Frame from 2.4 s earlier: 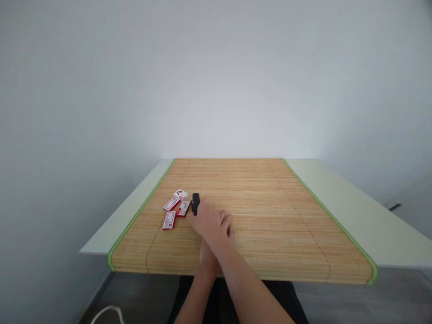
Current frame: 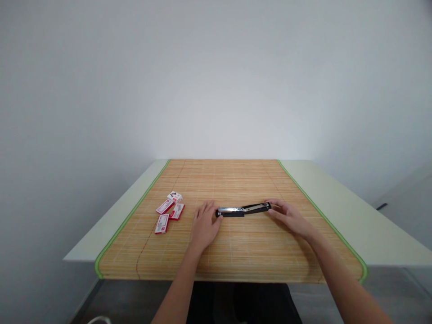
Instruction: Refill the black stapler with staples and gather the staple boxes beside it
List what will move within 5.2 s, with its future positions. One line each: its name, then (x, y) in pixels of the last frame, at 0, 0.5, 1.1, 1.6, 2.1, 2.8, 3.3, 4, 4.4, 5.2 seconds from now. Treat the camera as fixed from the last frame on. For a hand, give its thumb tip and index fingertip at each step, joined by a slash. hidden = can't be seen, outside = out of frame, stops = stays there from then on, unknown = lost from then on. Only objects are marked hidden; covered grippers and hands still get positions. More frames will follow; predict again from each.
red and white staple box: (177, 212) (177, 212) (196, 220) (236, 240) (230, 234) (231, 232) (233, 233) (234, 232) (234, 233) (231, 233)
left hand: (220, 217)/(221, 208) (216, 215)/(216, 206) (194, 228)/(192, 221) (230, 250)/(230, 231) (223, 241)/(223, 229) (224, 240)/(224, 228) (215, 240)/(216, 230) (223, 232)/(225, 232) (221, 230)/(221, 235) (217, 215)/(218, 214)
right hand: (271, 212)/(267, 204) (267, 214)/(266, 200) (267, 214)/(267, 199) (269, 213)/(272, 196) (241, 241)/(239, 236) (241, 241)/(238, 225) (244, 240)/(239, 229) (244, 239)/(241, 229) (244, 240)/(241, 229) (233, 217)/(231, 212)

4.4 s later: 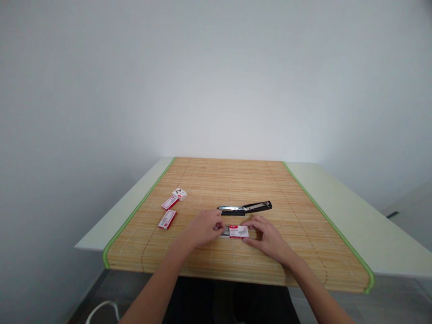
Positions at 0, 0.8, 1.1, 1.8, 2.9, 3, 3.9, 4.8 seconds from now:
left hand: (224, 228)/(224, 233) (220, 213)/(221, 212) (221, 217)/(220, 207) (221, 216)/(221, 209) (222, 216)/(220, 209) (222, 216)/(220, 209) (219, 239)/(217, 228) (227, 241)/(226, 228)
right hand: (246, 239)/(243, 228) (236, 215)/(234, 211) (226, 205)/(224, 201) (222, 210)/(218, 208) (231, 211)/(229, 212) (231, 211)/(229, 212) (247, 237)/(245, 227) (241, 238)/(239, 226)

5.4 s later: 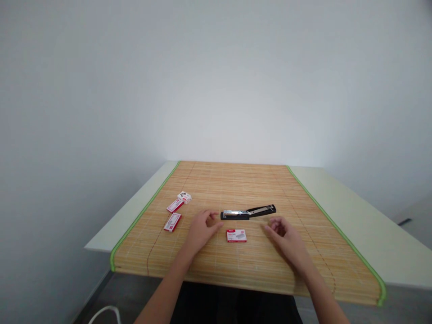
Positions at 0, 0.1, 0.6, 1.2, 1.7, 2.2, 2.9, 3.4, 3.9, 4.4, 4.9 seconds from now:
black stapler: (248, 213) (248, 213) (241, 212) (236, 213) (246, 216) (252, 225) (247, 226) stops
red and white staple box: (236, 236) (236, 236) (236, 236) (236, 236) (236, 236) (228, 229) (238, 233) stops
red and white staple box: (173, 222) (173, 222) (173, 222) (173, 222) (173, 222) (173, 222) (173, 222) (173, 222) (173, 222) (179, 226) (193, 226)
left hand: (222, 223)/(220, 215) (224, 222)/(221, 211) (225, 220)/(224, 212) (226, 220)/(224, 212) (230, 244)/(234, 225) (233, 244)/(226, 215) (243, 247)/(237, 224) (243, 249)/(237, 225) (211, 231)/(207, 213) (175, 227)/(183, 218) (195, 234)/(193, 217)
right hand: (267, 227)/(269, 221) (273, 222)/(276, 211) (254, 205)/(250, 196) (237, 214)/(232, 209) (251, 222)/(246, 209) (252, 240)/(257, 222) (252, 247)/(253, 224) (253, 247)/(253, 224) (254, 247)/(260, 219) (254, 247)/(259, 220) (252, 249)/(257, 222)

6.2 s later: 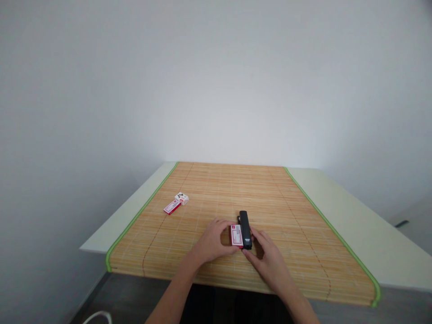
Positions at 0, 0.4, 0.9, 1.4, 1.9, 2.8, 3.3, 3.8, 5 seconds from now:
red and white staple box: (172, 207) (174, 207) (182, 219) (222, 227) (235, 234) (236, 234) (236, 234) (236, 234) hidden
left hand: (240, 253)/(239, 226) (181, 210)/(177, 201) (185, 226)/(183, 209) (224, 240)/(221, 219) (239, 248)/(235, 229) (241, 250)/(241, 227) (230, 245)/(222, 217) (188, 203)/(178, 193) unknown

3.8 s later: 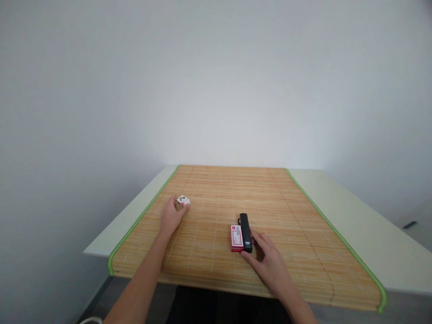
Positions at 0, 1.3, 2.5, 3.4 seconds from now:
black stapler: (246, 232) (246, 233) (300, 224) (301, 224)
red and white staple box: (237, 237) hidden (295, 228) (295, 227)
small white patterned staple box: (183, 201) hidden (285, 213) (286, 213)
right hand: (247, 251)/(248, 229) (246, 252)/(247, 230) (304, 242)/(298, 228) (304, 242)/(299, 229)

